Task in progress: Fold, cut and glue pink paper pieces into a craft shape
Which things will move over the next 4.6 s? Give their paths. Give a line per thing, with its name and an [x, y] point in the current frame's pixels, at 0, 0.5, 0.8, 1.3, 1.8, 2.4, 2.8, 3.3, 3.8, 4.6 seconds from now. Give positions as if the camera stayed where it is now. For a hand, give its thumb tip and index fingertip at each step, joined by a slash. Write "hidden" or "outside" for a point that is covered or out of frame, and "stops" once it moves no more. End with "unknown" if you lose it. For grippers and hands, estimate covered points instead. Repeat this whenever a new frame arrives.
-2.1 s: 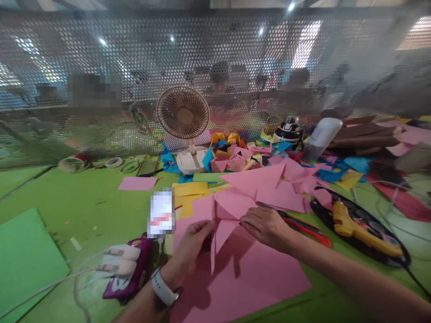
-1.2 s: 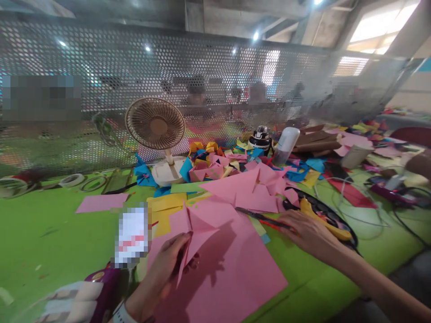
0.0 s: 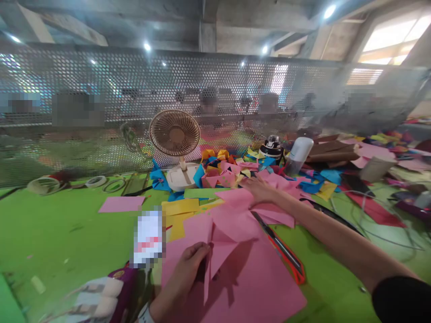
folded pink paper piece: [214, 248] [215, 248] [217, 247] [216, 248] [216, 245] [212, 246] [206, 242] [218, 247] [211, 239] [220, 262]
black-handled scissors: hidden hidden hidden hidden [262, 198] [273, 201] [291, 194] [233, 211] [228, 220] [232, 236]
large jagged pink paper sheet: [247, 194] [267, 179] [272, 175] [269, 176] [272, 181] stops
left hand: [211, 244]/[209, 255] [214, 243]/[211, 256] [215, 244]/[210, 257] [216, 244]/[212, 255] [215, 243]/[212, 254] [211, 243]/[210, 255] [205, 238]/[208, 244] [211, 244]/[213, 249] [207, 240]/[208, 250] [213, 253]/[216, 260]
right hand: [249, 209]/[238, 184] [270, 178]/[266, 172] [261, 182]/[257, 173] [266, 164]/[264, 164] [271, 200]/[269, 199] [284, 201]/[282, 201] [293, 174]/[292, 179] [246, 198]/[246, 194] [241, 218]/[237, 220] [236, 238]/[231, 251]

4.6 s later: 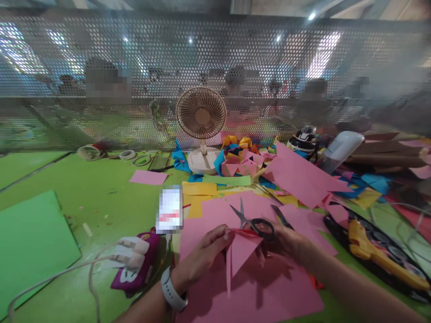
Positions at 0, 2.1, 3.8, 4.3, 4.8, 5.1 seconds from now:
folded pink paper piece: [237, 246] hidden hidden hidden hidden [216, 222]
black-handled scissors: [251, 224] [262, 242] stops
right hand: [256, 227]/[248, 238] [268, 265]/[263, 248] [267, 258]/[265, 248] [266, 257]/[266, 248] stops

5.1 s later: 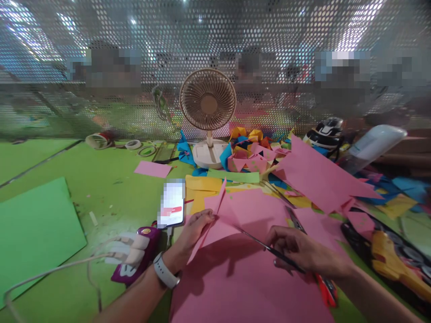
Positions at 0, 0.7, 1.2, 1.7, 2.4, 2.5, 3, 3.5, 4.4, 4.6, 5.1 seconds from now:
folded pink paper piece: [218, 223] [217, 223] [220, 227] [221, 229] [221, 228] [221, 229] [224, 232] [227, 237] [228, 240] [228, 239] [227, 233]
black-handled scissors: [268, 249] [267, 247] [265, 249] [265, 251] [265, 251] [265, 251] [263, 251] [261, 253] [261, 257] [261, 257] [272, 253]
left hand: [214, 216]/[215, 219] [214, 216]/[215, 221] [216, 220]/[213, 226] [218, 221]/[211, 228] [218, 222]/[216, 229] [218, 222]/[218, 229] [220, 225]/[219, 234] [223, 229]/[220, 235] [224, 232]/[224, 239] [223, 231]/[223, 239] [219, 228]/[220, 235]
right hand: [270, 267]/[272, 255] [268, 266]/[270, 254] [268, 266]/[270, 257] [265, 269]/[269, 259] [266, 268]/[271, 259] [267, 269]/[271, 259] [264, 272]/[271, 261] [264, 275]/[269, 262] [264, 276]/[268, 265] [264, 278]/[268, 265] [278, 269]/[275, 258]

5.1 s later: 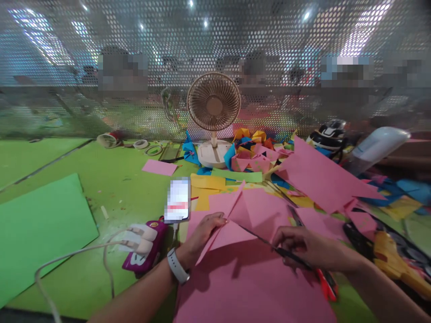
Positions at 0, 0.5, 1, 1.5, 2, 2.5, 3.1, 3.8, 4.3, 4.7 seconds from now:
folded pink paper piece: [230, 227] [231, 229] [238, 236] [247, 246] [251, 235] [251, 232] stops
black-handled scissors: [274, 248] [294, 203] [301, 210] stops
left hand: [223, 223]/[224, 229] [226, 228]/[227, 229] [227, 230]/[235, 234] [234, 236]/[236, 247] [233, 247]/[248, 232] [237, 252]/[251, 232] [237, 253]/[250, 235] [243, 254]/[254, 236] stops
right hand: [279, 261]/[276, 252] [301, 210]/[302, 207] [312, 212]/[302, 206] [274, 254]/[259, 249] [269, 240]/[259, 236] [258, 235]/[257, 236] [257, 230]/[253, 230] [260, 231]/[252, 220] [259, 231]/[252, 223] [261, 227]/[257, 228]

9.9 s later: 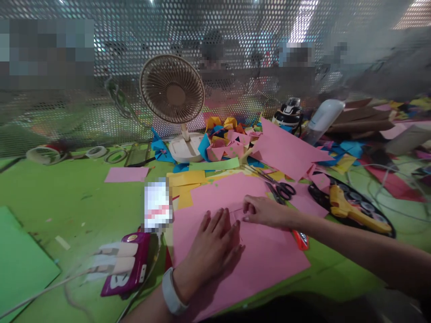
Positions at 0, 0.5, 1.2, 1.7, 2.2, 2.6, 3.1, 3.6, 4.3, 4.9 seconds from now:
folded pink paper piece: [237, 214] [236, 214] [235, 215] [238, 219] [236, 223] [233, 223] [234, 225] [233, 226] [234, 223] [236, 222]
left hand: [240, 248]/[241, 222] [236, 250]/[240, 227] [231, 249]/[239, 230] [227, 245]/[236, 225] [226, 239]/[230, 217] [228, 240]/[230, 219] [230, 235]/[234, 227] [231, 236]/[235, 231] [230, 226]/[230, 229] [235, 239]/[237, 229]
right hand: [246, 219]/[246, 213] [244, 221]/[246, 212] [242, 223]/[247, 215] [253, 221]/[247, 212] [245, 234]/[259, 236] [239, 233]/[252, 236] [239, 232]/[245, 232] [240, 224]/[240, 225] [243, 222]/[240, 222] [245, 220]/[240, 222]

